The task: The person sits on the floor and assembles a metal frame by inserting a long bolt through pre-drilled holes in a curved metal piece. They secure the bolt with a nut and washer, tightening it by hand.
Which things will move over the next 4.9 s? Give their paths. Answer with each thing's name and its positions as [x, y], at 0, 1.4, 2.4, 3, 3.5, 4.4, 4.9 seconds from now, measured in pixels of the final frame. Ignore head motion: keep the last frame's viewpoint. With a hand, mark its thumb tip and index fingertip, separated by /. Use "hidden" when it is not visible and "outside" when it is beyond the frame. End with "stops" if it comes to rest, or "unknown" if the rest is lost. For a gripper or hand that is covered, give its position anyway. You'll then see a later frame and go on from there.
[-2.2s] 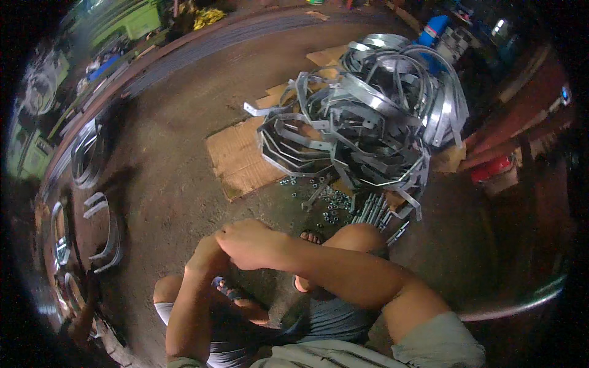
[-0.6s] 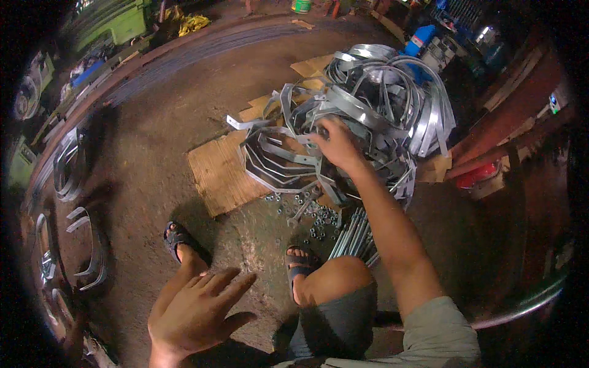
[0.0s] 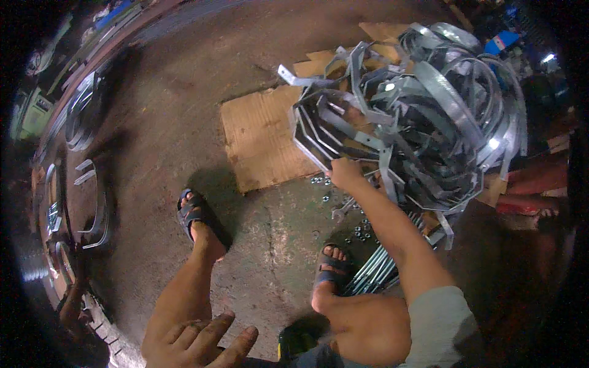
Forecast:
angular bent metal bracket: [318, 163] [269, 272] [287, 273] stops
U-shaped curved metal band: [448, 99] [448, 99] [448, 99] [448, 99] [437, 92] [276, 79] [209, 163]
left hand: [236, 365]/[246, 330] [260, 349]/[273, 303] [195, 199]/[211, 195] [231, 208]/[232, 202] [252, 366]/[250, 323] outside/[257, 334] outside/[252, 335]
right hand: [330, 176]/[337, 170] [266, 270]/[271, 265] [400, 212]/[404, 215] [422, 162]/[436, 160] [439, 112]/[444, 92] [398, 106]/[382, 68] [274, 168]/[269, 152]

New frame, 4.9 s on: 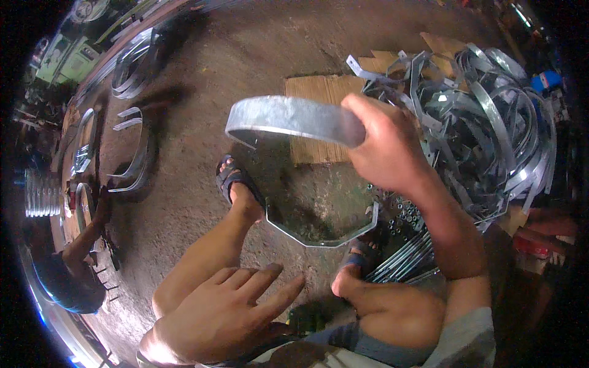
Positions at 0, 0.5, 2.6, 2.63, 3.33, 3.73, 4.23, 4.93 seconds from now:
angular bent metal bracket: [321, 244] [321, 244] [310, 254] [309, 256] [309, 255] [314, 254] [309, 261] [310, 260]
U-shaped curved metal band: [299, 117] [320, 85] [334, 72] [332, 75] [307, 110] [307, 111] [288, 119] [299, 114]
left hand: [274, 319]/[298, 283] [280, 318]/[287, 272] [259, 233]/[252, 232] [258, 235]/[251, 233] [261, 240]/[250, 229] [295, 237]/[284, 223] [357, 235]/[353, 231] [356, 240]/[353, 238]
right hand: [354, 134]/[354, 119] [358, 106]/[352, 93] [376, 141]/[379, 135] [373, 145]/[376, 138] [351, 163]/[355, 164] [351, 164]/[353, 169] [349, 169]/[350, 170] [350, 171]/[352, 176]

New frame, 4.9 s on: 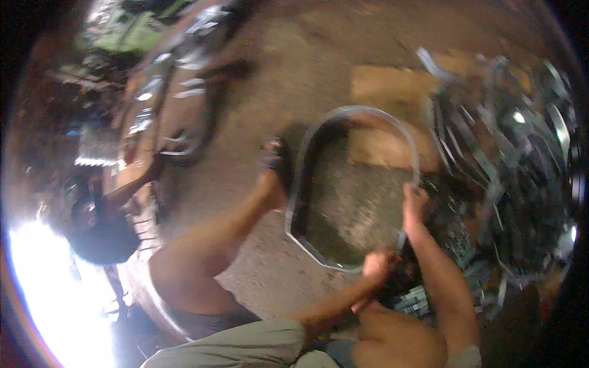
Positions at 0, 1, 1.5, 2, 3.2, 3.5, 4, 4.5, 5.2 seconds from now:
angular bent metal bracket: [339, 268] [334, 266] [332, 260] [332, 263] [318, 271] [324, 270] [343, 275] [340, 277] [337, 277]
U-shaped curved metal band: [361, 109] [359, 110] [371, 107] [374, 106] [354, 114] [352, 114] [361, 117] stops
left hand: [392, 260]/[390, 257] [288, 228]/[284, 216] [294, 218]/[286, 200] [287, 222]/[284, 200] [286, 227]/[278, 215] [297, 221]/[289, 212] [404, 212]/[389, 200] [400, 207]/[396, 200] [401, 205]/[397, 200]
right hand: [405, 183]/[407, 188] [405, 190]/[414, 179] [413, 192]/[421, 180] [412, 190]/[420, 178] [396, 195]/[403, 183] [430, 196]/[432, 195] [384, 254]/[397, 250] [382, 259]/[390, 254] [377, 253]/[381, 244]

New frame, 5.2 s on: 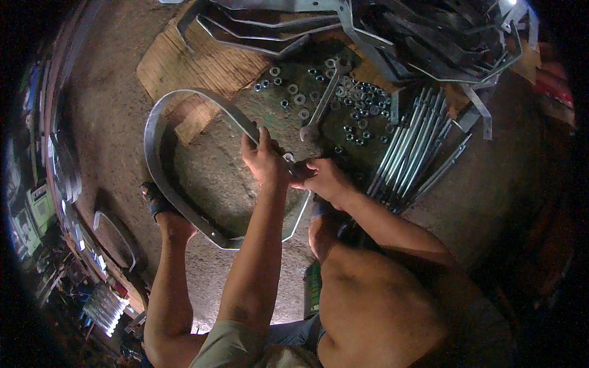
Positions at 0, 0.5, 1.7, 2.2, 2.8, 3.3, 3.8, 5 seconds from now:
long threaded steel bolt: hidden hidden hidden hidden hidden [437, 138] [356, 117] [335, 88]
left hand: [264, 127]/[259, 125] [272, 133]/[268, 130] [268, 131]/[265, 129] [261, 160]/[247, 149] [239, 216]/[226, 208] [237, 219]/[226, 208] outside/[154, 362] [272, 256]/[269, 232]
right hand: [294, 186]/[293, 172] [295, 189]/[295, 173] [294, 177]/[292, 165] [372, 129]/[387, 126] [403, 142]/[412, 142] [429, 131]/[429, 133] [342, 121]/[350, 113] [320, 96]/[321, 73]

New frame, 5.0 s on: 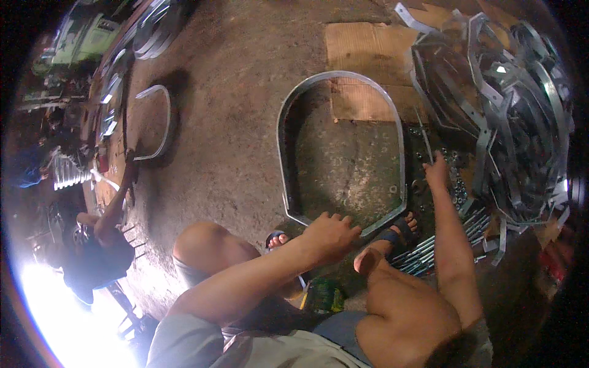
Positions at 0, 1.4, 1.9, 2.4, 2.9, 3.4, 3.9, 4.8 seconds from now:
angular bent metal bracket: [361, 235] [361, 235] [361, 235] [361, 235] [361, 235] [338, 233] [348, 234] [345, 234]
long threaded steel bolt: [433, 166] [374, 175] [379, 184] [381, 189] [368, 184] [357, 206] [354, 199] [355, 194]
left hand: [343, 248]/[352, 229] [361, 194]/[358, 176] [314, 151]/[312, 144] [320, 153]/[321, 153] [279, 170]/[273, 165] [289, 209]/[276, 192] [287, 210]/[276, 197] [282, 214]/[275, 209]
right hand: [421, 163]/[432, 150] [359, 184]/[363, 175] [370, 186]/[368, 177] [370, 190]/[366, 178] [350, 190]/[346, 184] [338, 212]/[334, 209] [335, 206]/[331, 202] [335, 202]/[332, 200]

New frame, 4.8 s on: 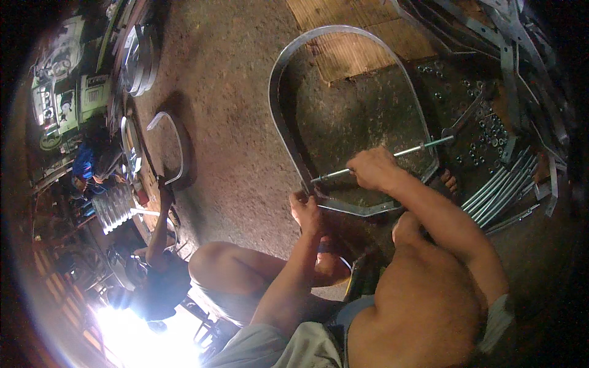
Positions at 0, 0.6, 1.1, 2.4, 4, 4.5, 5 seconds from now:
U-shaped curved metal band: [328, 29] [334, 28] [331, 28] [335, 28] [337, 28] [342, 27] [343, 28]
long threaded steel bolt: [382, 159] [383, 155] [381, 157] [378, 148] [387, 175] stops
left hand: [312, 197]/[304, 193] [312, 197]/[308, 186] [304, 190]/[310, 188] [303, 188]/[314, 187] [298, 189]/[309, 186] [297, 187]/[307, 186] [288, 186]/[305, 185]
right hand: [360, 174]/[358, 172] [361, 172]/[358, 170] [364, 171]/[359, 171] [356, 171]/[355, 167] [364, 187]/[363, 183] [363, 187]/[361, 182] [357, 186]/[360, 184]

